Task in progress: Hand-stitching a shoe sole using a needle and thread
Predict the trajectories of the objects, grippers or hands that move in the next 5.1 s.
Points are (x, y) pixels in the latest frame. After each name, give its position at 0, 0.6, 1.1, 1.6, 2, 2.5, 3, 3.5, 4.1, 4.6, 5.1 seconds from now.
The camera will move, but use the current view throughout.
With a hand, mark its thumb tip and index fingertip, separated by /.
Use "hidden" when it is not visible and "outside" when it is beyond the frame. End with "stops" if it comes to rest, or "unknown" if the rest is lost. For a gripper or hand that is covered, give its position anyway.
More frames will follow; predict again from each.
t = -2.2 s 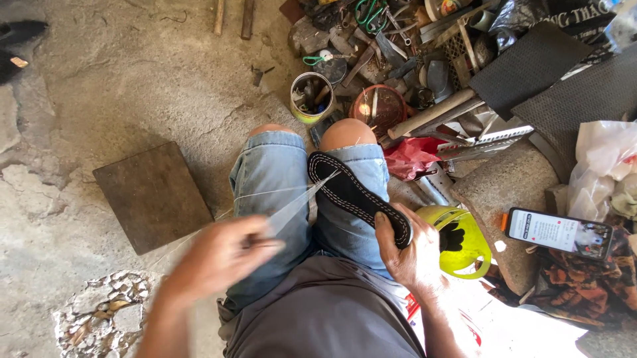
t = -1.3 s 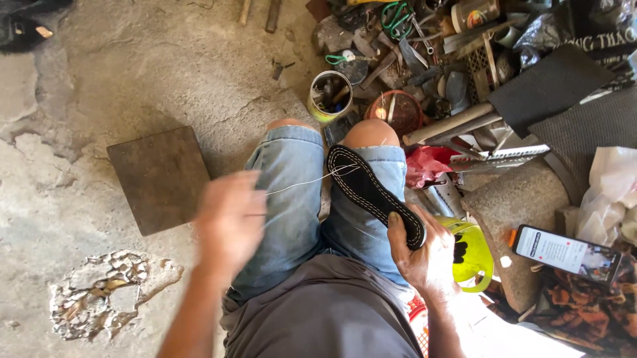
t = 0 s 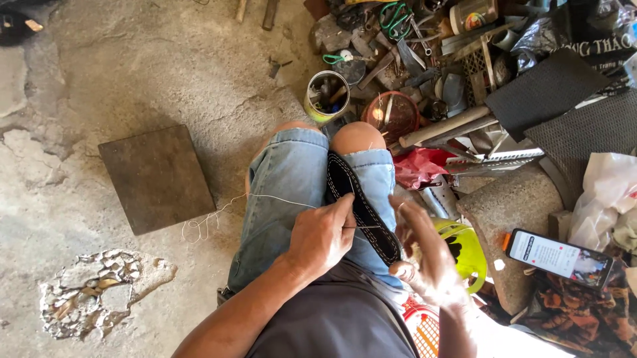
black shoe sole with white stitching: (362, 209) (366, 211) (395, 204) (396, 204) (395, 205) (365, 206) (360, 205) (326, 218) (328, 213) (333, 215) (336, 218)
stitching awl needle: (352, 228) (354, 225) (314, 185) (362, 190) (365, 189) (344, 184) (347, 178) (323, 183) (328, 181) stops
white thread: (274, 198) (269, 202) (267, 195) (294, 195) (299, 195) (259, 194) (259, 194) (259, 194) (252, 209) (260, 202) (250, 205)
left hand: (342, 215)/(350, 212) (346, 219)/(353, 209) (313, 205)/(321, 176) (342, 215)/(366, 189) (345, 212)/(368, 188) (322, 204)/(347, 183) (328, 189)/(355, 178) (301, 194)/(313, 192) (326, 181)/(319, 188) (330, 185)/(320, 190) (331, 191)/(318, 187)
right hand: (397, 272)/(398, 205) (374, 279)/(379, 219) (399, 205)/(391, 218) (395, 205)/(391, 211) (393, 202)/(386, 214) (362, 213)/(372, 196) (353, 218)/(361, 194) (430, 187)/(443, 179) (350, 172)/(354, 169) (370, 202)/(366, 200) (352, 201)/(350, 177)

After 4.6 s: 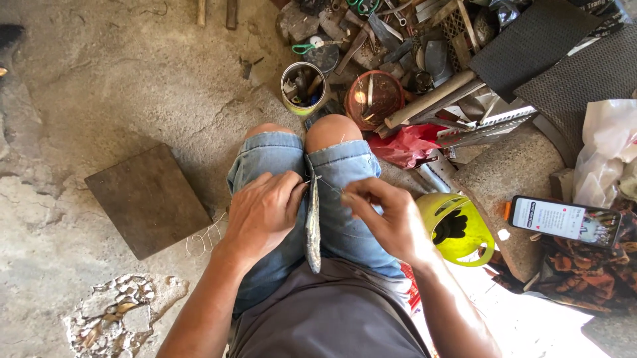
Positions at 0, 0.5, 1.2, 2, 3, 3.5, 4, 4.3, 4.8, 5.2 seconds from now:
black shoe sole with white stitching: (314, 217) (316, 219) (326, 210) (348, 204) (356, 206) (357, 200) (345, 203) (344, 207) (334, 214) (339, 224)
stitching awl needle: (308, 182) (303, 185) (294, 207) (309, 207) (336, 192) (193, 258) (11, 352) (183, 225) (318, 228) (327, 235)
white thread: (211, 229) (209, 230) (256, 214) (229, 213) (240, 213) (265, 212) (237, 210) (241, 208) (225, 210) (227, 206)
left hand: (305, 186)/(297, 193) (307, 193)/(294, 190) (323, 227)/(286, 222) (320, 205)/(303, 209) (327, 194)/(324, 195) (196, 267)/(203, 259) (7, 343)/(2, 345) (178, 230)/(164, 213) (312, 224)/(316, 216) (323, 227)/(328, 212)
right hand: (347, 199)/(343, 197) (331, 199)/(325, 175) (415, 212)/(402, 226) (369, 221)/(358, 195) (374, 220)/(391, 245) (382, 215)/(390, 236) (366, 217)/(379, 240) (363, 222)/(377, 244) (347, 232)/(359, 250) (450, 198)/(442, 210)

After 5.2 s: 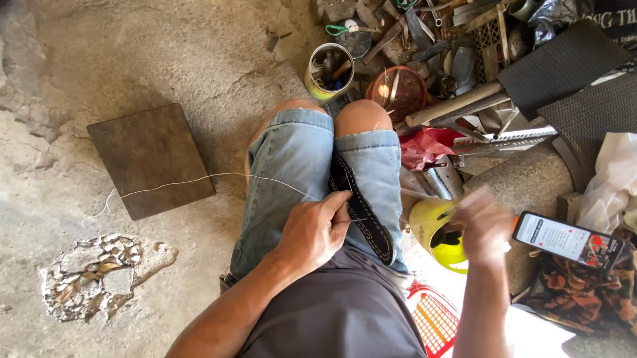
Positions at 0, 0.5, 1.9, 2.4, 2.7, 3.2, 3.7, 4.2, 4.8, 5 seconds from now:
black shoe sole with white stitching: (360, 211) (371, 203) (398, 194) (375, 191) (371, 192) (347, 201) (352, 197) (355, 199) (322, 204) (300, 201)
stitching awl needle: (346, 221) (352, 220) (374, 181) (352, 172) (355, 171) (339, 172) (346, 169) (349, 170) (291, 185) (242, 196)
white thread: (249, 176) (251, 177) (237, 168) (237, 168) (237, 168) (232, 167) (233, 169) (230, 169) (247, 166) (256, 175)
left hand: (343, 212)/(350, 197) (351, 207)/(359, 196) (355, 204)/(373, 185) (329, 188)/(353, 172) (333, 186)/(361, 170) (322, 183)/(326, 179) (340, 171)/(340, 175) (343, 175)/(342, 176) (321, 191)/(282, 198) (274, 204)/(238, 220)
right hand: (470, 202)/(457, 213) (362, 229)/(380, 191) (402, 195)/(389, 209) (372, 196)/(378, 175) (364, 200)/(371, 175) (418, 190)/(427, 181) (380, 200)/(374, 200) (376, 186)/(371, 177) (370, 187)/(370, 156) (362, 193)/(358, 184)

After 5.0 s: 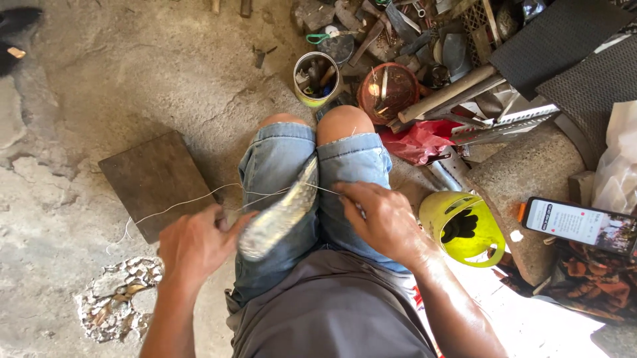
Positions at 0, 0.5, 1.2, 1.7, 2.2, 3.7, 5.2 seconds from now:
black shoe sole with white stitching: (286, 212) (344, 203) (352, 205) (342, 216) (352, 207) (354, 197) (342, 209)
stitching awl needle: (228, 214) (317, 200) (338, 194) (330, 240) (323, 183) (65, 297) (338, 231)
white thread: (244, 191) (237, 194) (246, 193) (249, 196) (239, 193) (254, 205) (235, 205)
left hand: (258, 218)/(228, 237) (348, 220)/(305, 212) (332, 193)/(329, 196) (334, 230)/(323, 242) (325, 180)/(310, 189) (80, 281)/(74, 303) (336, 220)/(334, 193)
right hand: (342, 199)/(338, 190) (401, 270)/(391, 224) (367, 225)/(361, 196) (350, 239)/(345, 202) (367, 230)/(360, 219) (376, 215)/(370, 207) (376, 275)/(361, 212)

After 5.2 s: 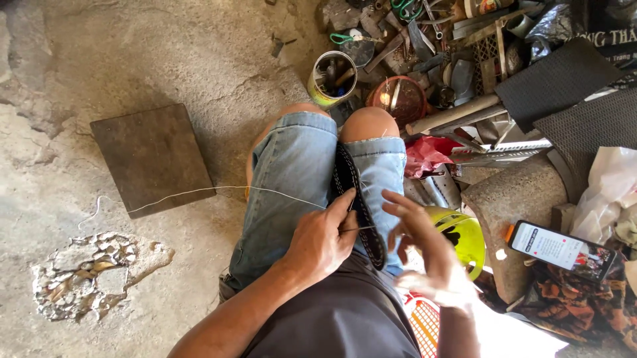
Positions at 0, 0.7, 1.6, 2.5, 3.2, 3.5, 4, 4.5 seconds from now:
black shoe sole with white stitching: (358, 207) (367, 208) (385, 192) (380, 199) (358, 203) (356, 205) (348, 205) (350, 202)
stitching awl needle: (351, 229) (358, 228) (366, 188) (358, 184) (346, 183) (351, 181) (346, 178) (349, 176)
white thread: (254, 188) (262, 190) (244, 178) (244, 178) (244, 178) (244, 174) (237, 178) (240, 179)
left hand: (351, 218)/(353, 191) (359, 221)/(363, 193) (347, 212)/(365, 188) (335, 202)/(358, 186) (326, 193)/(332, 186) (342, 191)/(344, 188) (345, 179)/(344, 184) (346, 178)/(346, 181)
right hand: (402, 271)/(386, 211) (388, 275)/(379, 233) (406, 197)/(395, 207) (376, 216)/(378, 193) (411, 239)/(415, 207) (419, 191)/(426, 187) (390, 166)/(400, 156) (373, 183)/(375, 170)

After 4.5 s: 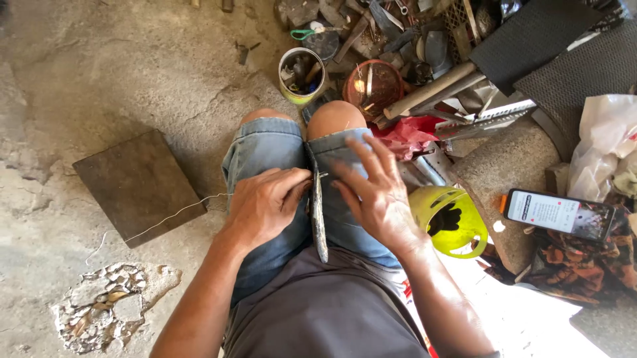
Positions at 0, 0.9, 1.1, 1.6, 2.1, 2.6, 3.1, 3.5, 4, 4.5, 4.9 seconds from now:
black shoe sole with white stitching: (317, 204) (326, 203) (314, 205) (330, 203) (352, 192) (346, 192) (347, 199) (347, 195) stops
stitching awl needle: (312, 178) (315, 177) (277, 194) (294, 196) (284, 206) (321, 205) (327, 219) (324, 198) (206, 237) (32, 293) (314, 207)
white thread: (207, 198) (201, 201) (199, 202) (225, 200) (224, 198) (241, 198) (234, 200) (234, 199) (265, 208) (260, 239) (245, 201)
left hand: (309, 180)/(310, 184) (310, 182)/(315, 178) (294, 200)/(267, 205) (324, 221)/(284, 214) (323, 207)/(303, 215) (334, 205)/(332, 204) (332, 216)/(311, 235) (317, 184)/(313, 178) (226, 241)/(226, 241) outside (319, 204)/(307, 173)
right hand: (338, 181)/(337, 167) (348, 186)/(342, 155) (335, 186)/(330, 158) (379, 216)/(370, 218) (369, 206)/(361, 177) (358, 209)/(357, 192) (365, 212)/(370, 228) (366, 213)/(376, 230) (367, 208)/(378, 230) (372, 203)/(385, 224) (364, 213)/(376, 230)

